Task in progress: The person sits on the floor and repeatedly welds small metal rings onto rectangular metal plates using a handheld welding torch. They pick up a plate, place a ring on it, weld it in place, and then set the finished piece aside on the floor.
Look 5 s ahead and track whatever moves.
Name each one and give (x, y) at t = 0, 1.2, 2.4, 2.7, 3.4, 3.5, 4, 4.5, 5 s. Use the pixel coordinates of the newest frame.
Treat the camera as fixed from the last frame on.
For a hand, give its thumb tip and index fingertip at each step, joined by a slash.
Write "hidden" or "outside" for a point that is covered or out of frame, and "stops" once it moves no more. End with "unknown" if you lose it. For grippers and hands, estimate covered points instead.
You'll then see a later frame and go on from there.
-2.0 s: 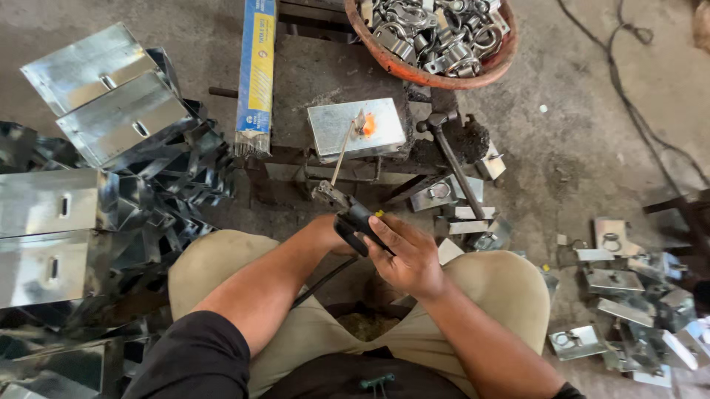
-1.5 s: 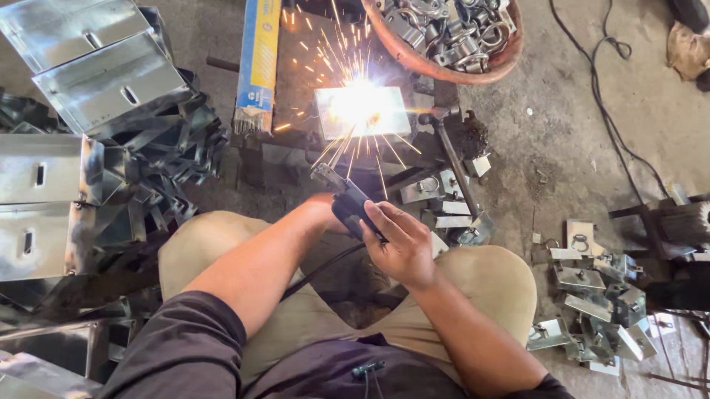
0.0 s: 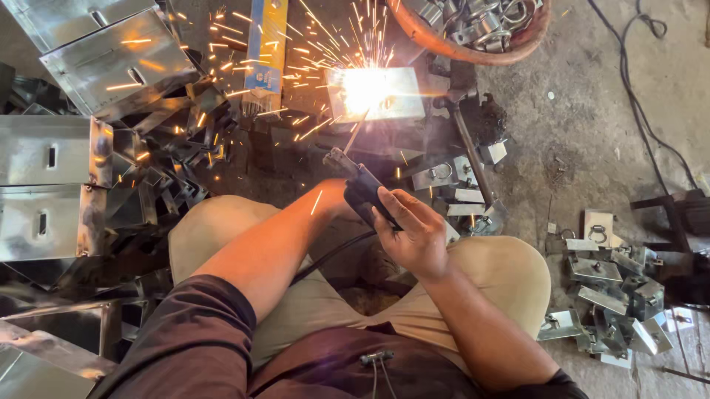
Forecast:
black welding electrode holder with cable: (364, 191) (507, 330) hidden hidden hidden hidden hidden hidden hidden
slotted rectangular metal plate: hidden hidden hidden hidden outside outside (259, 303) (365, 126) (399, 140)
flat dark metal strip: hidden hidden hidden hidden (416, 199) (410, 210) (394, 183) (406, 169) (398, 157)
right hand: (376, 212)/(381, 189) (518, 330)/(501, 333) (590, 319)/(578, 324) (588, 207)/(583, 214) (432, 169)/(431, 172) (425, 173)/(425, 176) (423, 179)/(423, 176) (398, 182)/(407, 166) (387, 179)/(396, 160)

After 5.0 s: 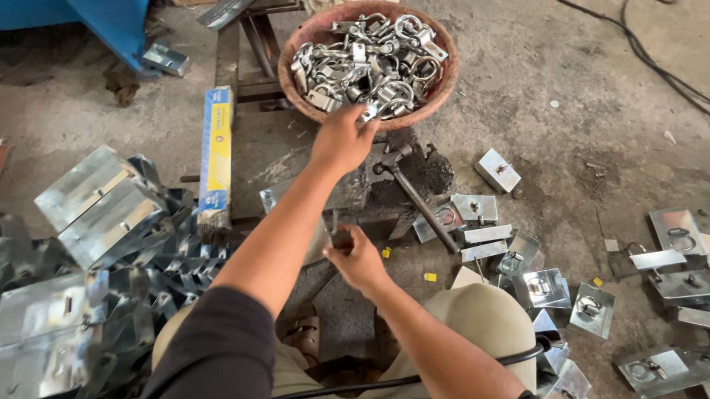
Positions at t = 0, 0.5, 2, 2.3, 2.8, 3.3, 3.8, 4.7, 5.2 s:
ball-peen hammer: (414, 196) (414, 196) (346, 183) (421, 349) (296, 243) (280, 271) (383, 188) (372, 207) (372, 207)
slotted rectangular metal plate: (295, 219) (295, 219) (286, 237) (287, 242) (294, 227) (302, 226) (258, 194) (280, 186) (272, 183)
metal ring with latch tab: hidden (355, 84) (295, 207) (296, 212) (298, 207) (303, 211) (272, 187) (291, 177) (287, 178)
flat dark metal strip: (335, 227) (348, 216) hidden hidden hidden hidden hidden hidden hidden
left hand: (372, 124)/(361, 113) (367, 78)/(355, 83) (291, 187)/(290, 188) (294, 188)/(290, 191) (296, 189)/(291, 184) (293, 194)/(286, 181) (287, 242)/(279, 222) (285, 171)/(284, 165) (279, 172)/(278, 168)
right hand: (326, 250)/(339, 229) (352, 228)/(364, 208) (406, 230)/(403, 224) (486, 266)/(484, 240) (372, 286)/(381, 292) (398, 279)/(408, 260) (431, 217)/(438, 201) (558, 356)/(563, 356) (639, 244)/(583, 221)

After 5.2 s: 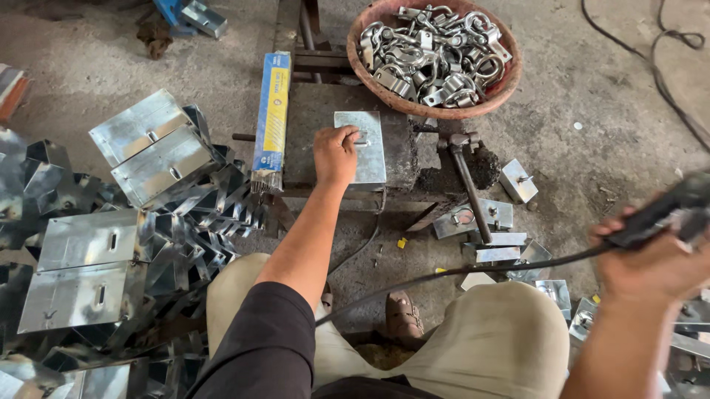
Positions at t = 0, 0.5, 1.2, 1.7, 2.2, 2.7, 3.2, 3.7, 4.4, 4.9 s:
black welding electrode holder with cable: (660, 216) (456, 211) (436, 206) (436, 206) (436, 206) (442, 201) (437, 204) (450, 204) (485, 202) (500, 203)
slotted rectangular metal plate: (361, 147) (361, 147) (361, 147) (361, 147) (361, 147) (361, 147) (361, 147) (361, 147) (346, 146) (371, 156)
metal ring with latch tab: (361, 142) (360, 140) (361, 138) hidden hidden hidden (367, 136) (362, 139) (354, 142) (375, 148)
left hand: (353, 135)/(355, 131) (349, 136)/(349, 132) (349, 134)/(348, 130) (347, 133)/(347, 128) (346, 131)/(346, 127) (345, 131)/(345, 126) (347, 132)/(345, 129) (337, 133)/(340, 125) (377, 183)/(322, 154) (320, 187)/(371, 184)
right hand: (706, 234)/(652, 213) (431, 214)/(454, 205) (407, 224)/(432, 207) (410, 223)/(432, 207) (408, 222)/(431, 205) (412, 218)/(435, 200) (408, 219)/(431, 205) (422, 212)/(445, 198) (474, 199)/(482, 193) (491, 202)/(493, 201)

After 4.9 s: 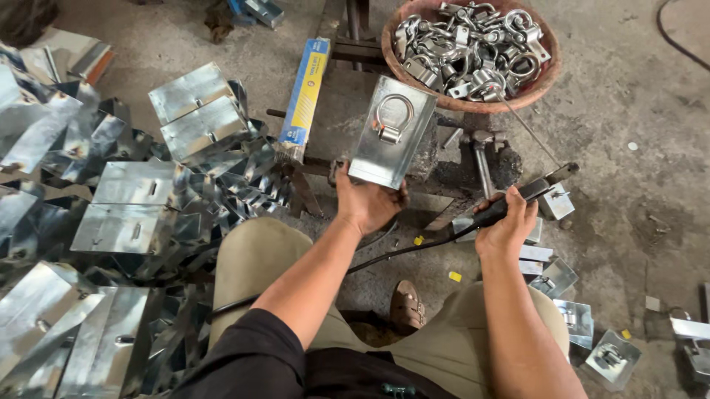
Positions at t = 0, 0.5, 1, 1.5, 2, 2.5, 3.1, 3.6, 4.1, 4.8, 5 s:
black welding electrode holder with cable: (524, 194) (513, 192) (513, 176) (508, 173) (505, 180) (504, 180) (505, 171) (346, 196) (325, 192) stops
metal ring with latch tab: (392, 119) (394, 144) (395, 140) hidden hidden hidden (409, 134) (389, 139) stops
left hand: (345, 161)/(393, 163) (354, 170)/(358, 113) (346, 170)/(353, 118) (351, 170)/(357, 116) (353, 169)/(358, 116) (354, 169)/(359, 117) (372, 168)/(368, 113) (410, 282)/(424, 253) (422, 273)/(435, 262) (429, 274)/(441, 263) (430, 273)/(442, 261)
right hand: (513, 192)/(517, 193) (484, 198)/(506, 184) (454, 202)/(484, 180) (450, 202)/(473, 182) (453, 202)/(473, 184) (452, 203)/(472, 184) (467, 195)/(481, 181) (388, 238)/(390, 215) (378, 230)/(377, 204) stops

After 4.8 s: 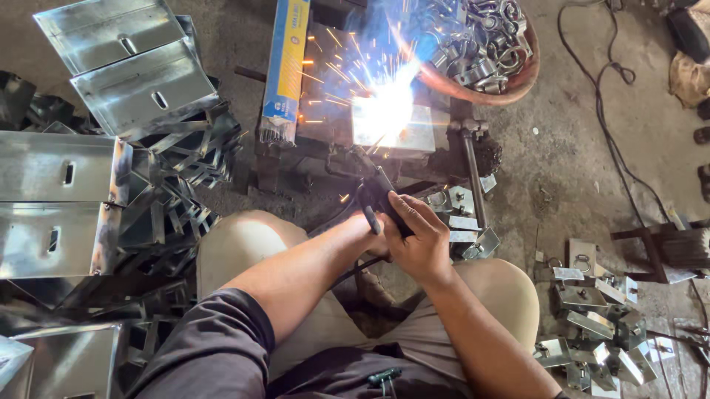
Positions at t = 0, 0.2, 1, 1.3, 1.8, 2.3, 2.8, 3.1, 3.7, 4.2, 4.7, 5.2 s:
black welding electrode holder with cable: (379, 197) (378, 194) (374, 199) (383, 195) (596, 258) (528, 336) (546, 326) (546, 326) (546, 326) hidden hidden hidden
slotted rectangular metal plate: (393, 125) (393, 125) (393, 125) (393, 125) (393, 125) (393, 125) (446, 140) (552, 246) (458, 325) hidden hidden hidden
metal ring with latch tab: (396, 120) (396, 120) (396, 120) (396, 120) (396, 120) (396, 120) (511, 219) (564, 264) (455, 321) hidden hidden hidden
flat dark metal strip: hidden hidden hidden hidden hidden hidden (453, 337) hidden hidden hidden hidden (394, 182)
left hand: (394, 254)/(402, 242) (395, 253)/(403, 240) (404, 251)/(408, 232) (395, 261)/(398, 241) (378, 258)/(385, 223) (326, 134)/(344, 53) (433, 173)/(479, 147) (563, 280)/(602, 251) (451, 219)/(458, 178) (287, 155)/(277, 103) outside outside
right hand: (386, 218)/(394, 192) (386, 217)/(394, 192) (381, 221)/(388, 195) (391, 213)/(401, 189) (613, 264)/(571, 246) (483, 325)/(459, 319) (466, 340)/(461, 351) (468, 355)/(461, 362) (510, 359)/(504, 361) (558, 277)/(550, 281) (485, 170)/(481, 177) (431, 143)/(430, 149)

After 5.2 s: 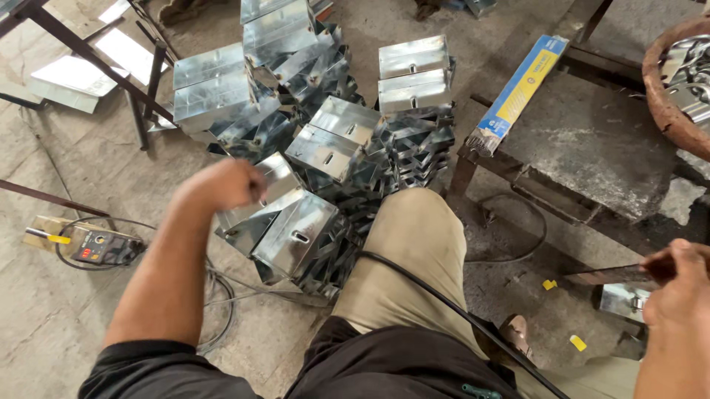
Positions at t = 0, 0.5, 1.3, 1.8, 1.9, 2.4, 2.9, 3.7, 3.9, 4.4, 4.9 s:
ball-peen hammer: outside outside outside outside outside outside outside outside (613, 264) outside outside
slotted rectangular metal plate: (261, 191) (268, 179) (573, 192) (586, 192) (586, 192) (586, 192) (586, 192) (578, 207) (581, 205) (588, 211) (626, 165)
metal ring with latch tab: hidden hidden hidden outside outside (667, 235) (595, 188) (597, 192) (589, 197) (583, 203) (638, 199)
flat dark metal strip: (608, 275) (609, 284) (620, 284) hidden hidden hidden hidden hidden hidden hidden hidden
left hand: (263, 199)/(261, 190) (263, 180)/(261, 179) (595, 210)/(575, 204) outside outside (702, 219)/(698, 215) (614, 171)/(614, 171) (619, 178)/(613, 174) (609, 183)/(608, 177) (592, 186)/(599, 173) (610, 156)/(623, 151)
right hand: (678, 250)/(674, 257) (685, 265)/(685, 272) (637, 265)/(633, 267) (607, 260)/(606, 259) (625, 261)/(627, 258) (646, 263)/(654, 257) (698, 301)/outside (685, 305)/(705, 299) (616, 312)/(632, 306) outside (707, 316)/outside

